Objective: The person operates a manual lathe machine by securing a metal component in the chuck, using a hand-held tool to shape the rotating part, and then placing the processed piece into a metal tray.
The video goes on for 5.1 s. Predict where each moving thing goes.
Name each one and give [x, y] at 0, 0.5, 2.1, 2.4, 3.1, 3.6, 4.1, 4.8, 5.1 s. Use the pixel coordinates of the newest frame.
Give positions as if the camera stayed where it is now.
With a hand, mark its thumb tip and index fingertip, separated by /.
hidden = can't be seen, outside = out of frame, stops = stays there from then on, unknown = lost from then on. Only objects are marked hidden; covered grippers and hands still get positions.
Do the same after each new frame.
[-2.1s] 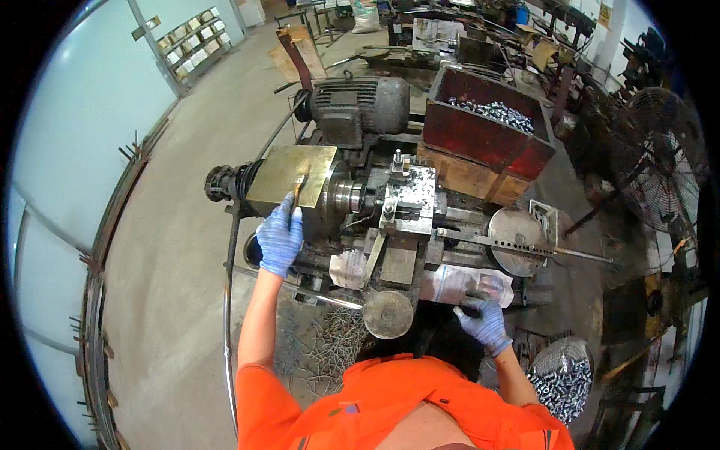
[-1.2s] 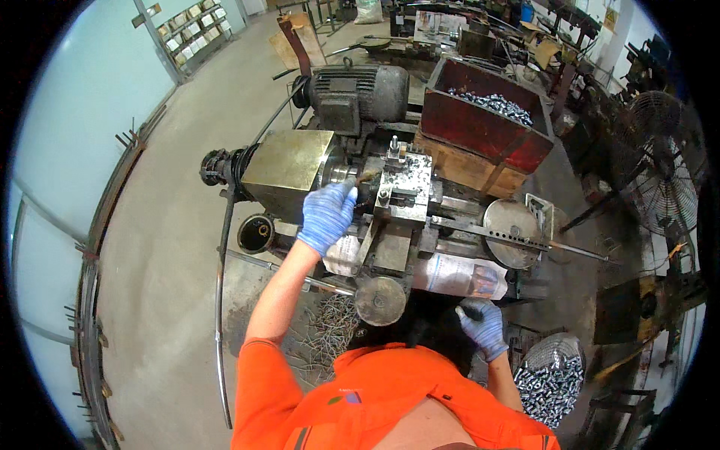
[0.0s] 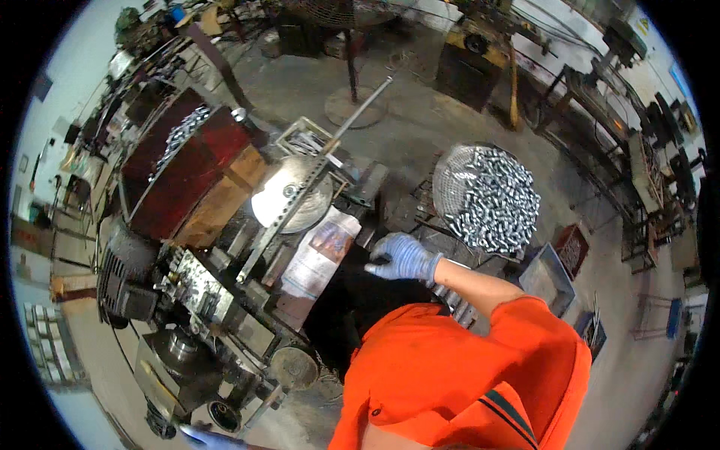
steel carriage feed lever: [362, 109] [362, 109] [362, 109] [362, 109] [362, 109] [362, 109] [362, 109] [393, 112] [421, 145]
left hand: [184, 419]/[182, 417] [244, 382]/[253, 384] outside outside outside outside [274, 392]/[271, 395] [237, 440]/[245, 437] [234, 428]/[241, 424]
right hand: [372, 267]/[379, 257] [461, 181]/[476, 171] [201, 342]/[199, 317] [173, 344]/[186, 323] [178, 341]/[185, 325] [172, 326]/[177, 313] [269, 179]/[279, 178] [391, 117]/[397, 106] [443, 148]/[455, 142]

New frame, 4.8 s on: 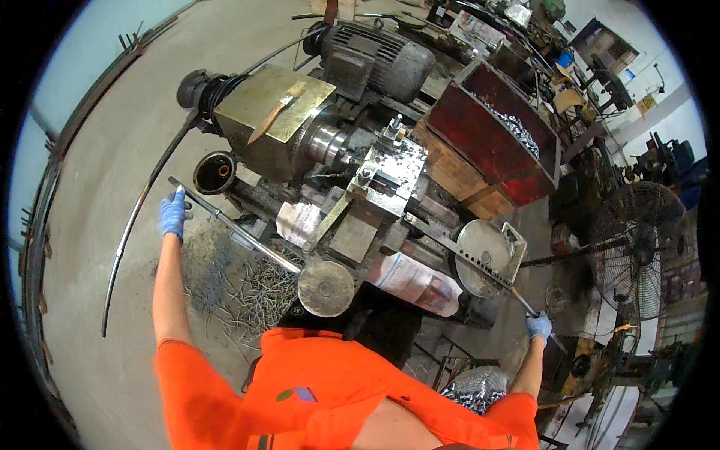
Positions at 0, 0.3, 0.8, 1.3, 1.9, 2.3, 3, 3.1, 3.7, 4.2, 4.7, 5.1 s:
steel carriage feed lever: [533, 315] [508, 343] [502, 357] [500, 357] [498, 356] [497, 357] stops
lathe carriage with steel tool block: [390, 172] [388, 169] [383, 167] [380, 167] [378, 168] [378, 167] [377, 166] stops
left hand: [182, 187]/[185, 195] [198, 185]/[203, 193] [198, 185]/[202, 192] [199, 184]/[202, 189] stops
right hand: [529, 314]/[537, 316] [509, 363]/[513, 371] [496, 400]/[502, 405] [494, 399]/[499, 407] [489, 400]/[498, 406] [489, 403]/[496, 408] [486, 404]/[494, 410] [485, 405]/[493, 411] [486, 406]/[494, 410] [483, 406]/[491, 413] stops

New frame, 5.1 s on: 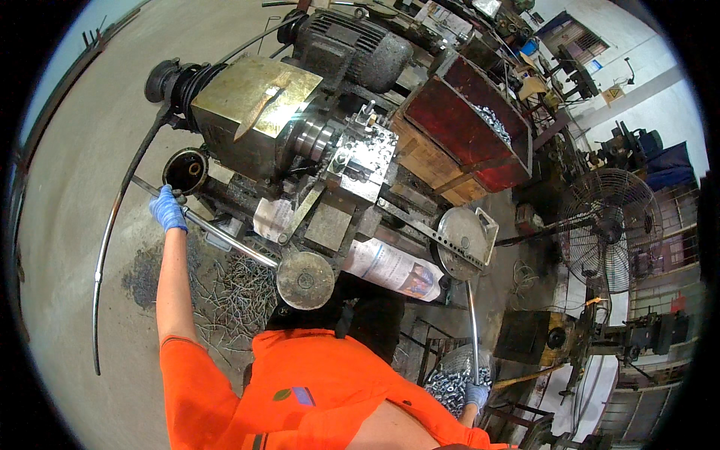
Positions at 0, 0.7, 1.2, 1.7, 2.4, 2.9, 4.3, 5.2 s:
steel carriage feed lever: [475, 336] [473, 337] [473, 337] [473, 338] [472, 340] [484, 328] [515, 271] [515, 271]
left hand: [167, 185]/[172, 186] [167, 183]/[170, 186] [167, 183]/[171, 185] [167, 183]/[171, 186] [167, 182]/[171, 186] [163, 185]/[169, 188] [221, 239]/[216, 236] [163, 224]/[163, 216]
right hand: [469, 383]/[477, 389] [469, 387]/[475, 391] [465, 386]/[475, 391] [467, 385]/[473, 392] [465, 386]/[473, 391] [484, 328]/[494, 328] [458, 284]/[456, 288] [372, 176]/[359, 184]

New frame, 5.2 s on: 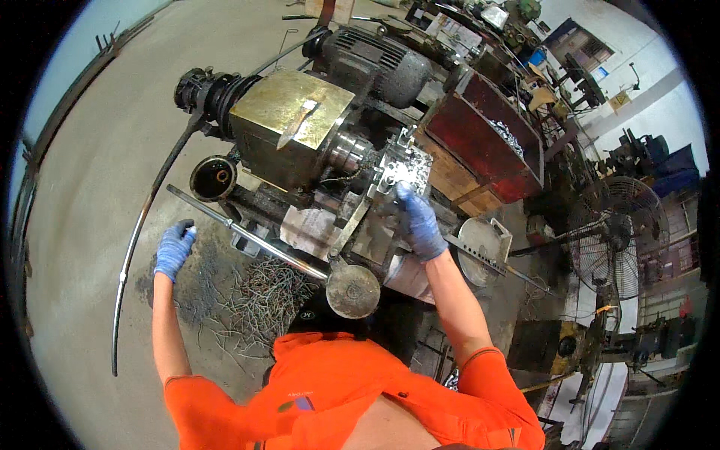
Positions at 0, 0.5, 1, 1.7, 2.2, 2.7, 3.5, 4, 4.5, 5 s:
wooden-handled brush: [297, 123] [297, 123] [297, 123] [297, 123] [297, 123] [297, 123] [297, 123] [265, 85] [361, 163] [352, 177]
long chuck clamping lever: [135, 234] [134, 234] [170, 227] [163, 234] stops
small steel sleeve: [367, 162] [362, 162] [360, 158] [386, 228] [395, 239] [405, 230] hidden hidden hidden hidden
left hand: [190, 230]/[189, 222] [120, 216]/[116, 214] [174, 253]/[164, 266] [386, 222]/[378, 230] [381, 235]/[394, 235] [392, 225]/[405, 234] [295, 145]/[282, 117] [263, 95]/[259, 89] [357, 173]/[359, 162] [340, 187]/[341, 177]
right hand: [405, 190]/[392, 196] [351, 171]/[366, 168] [344, 166]/[360, 162] [378, 262]/[385, 239] [392, 274]/[392, 253] [400, 261]/[399, 240] [477, 191]/[486, 179] [467, 262]/[471, 255] [461, 276]/[463, 272] [459, 285]/[461, 281]

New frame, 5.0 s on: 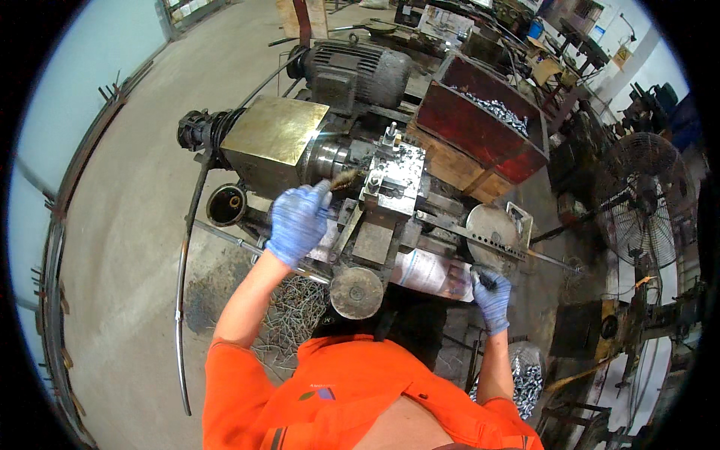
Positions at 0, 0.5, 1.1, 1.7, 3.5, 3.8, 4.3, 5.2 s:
wooden-handled brush: [339, 183] [280, 135] stops
long chuck clamping lever: [182, 261] hidden hidden hidden hidden hidden hidden [189, 236]
small steel sleeve: hidden hidden hidden [511, 361] [385, 271] [380, 272] [373, 274] [353, 169]
left hand: [325, 195]/[325, 186] [267, 163]/[258, 144] [285, 234]/[279, 231] [283, 233]/[276, 230] [384, 262]/[371, 276] [376, 262]/[367, 276] [370, 275]/[360, 281] [194, 275]/[193, 276]
right hand: [473, 276]/[475, 271] [487, 305]/[492, 304] [503, 364]/[505, 372] [512, 354]/[511, 362] [372, 305]/[382, 297] [366, 305]/[378, 297] [362, 301]/[375, 289] [343, 185]/[362, 176]

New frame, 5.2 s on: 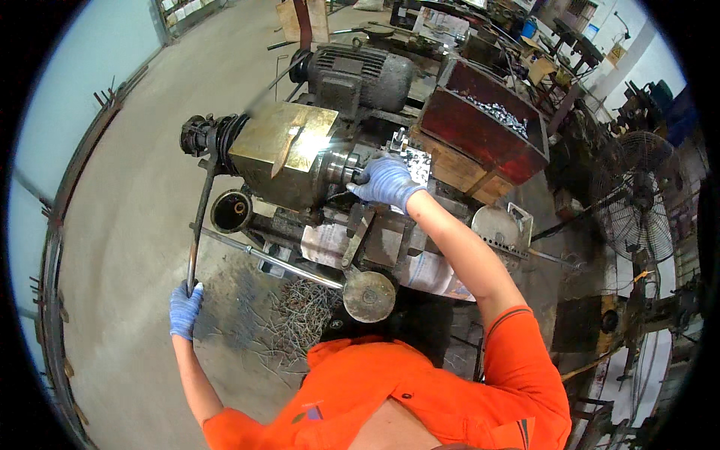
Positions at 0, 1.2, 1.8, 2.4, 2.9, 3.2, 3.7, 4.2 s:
long chuck clamping lever: [195, 247] [145, 251] [165, 265] stops
steel carriage feed lever: [551, 258] [551, 258] [551, 258] [552, 258] [552, 269] [540, 304] [531, 324] [530, 324]
left hand: [199, 286]/[198, 287] [139, 273]/[137, 270] [277, 268]/[265, 265] [240, 261]/[235, 256] [208, 230]/[208, 227] [257, 220]/[249, 221] [252, 218]/[244, 218] [251, 218]/[244, 218]
right hand: [351, 192]/[369, 182] [346, 188]/[370, 179] [454, 207]/[460, 203] [540, 257]/[552, 245] [547, 277]/[558, 267] [539, 312]/[548, 312] [534, 367]/[542, 373] [532, 369]/[540, 372]

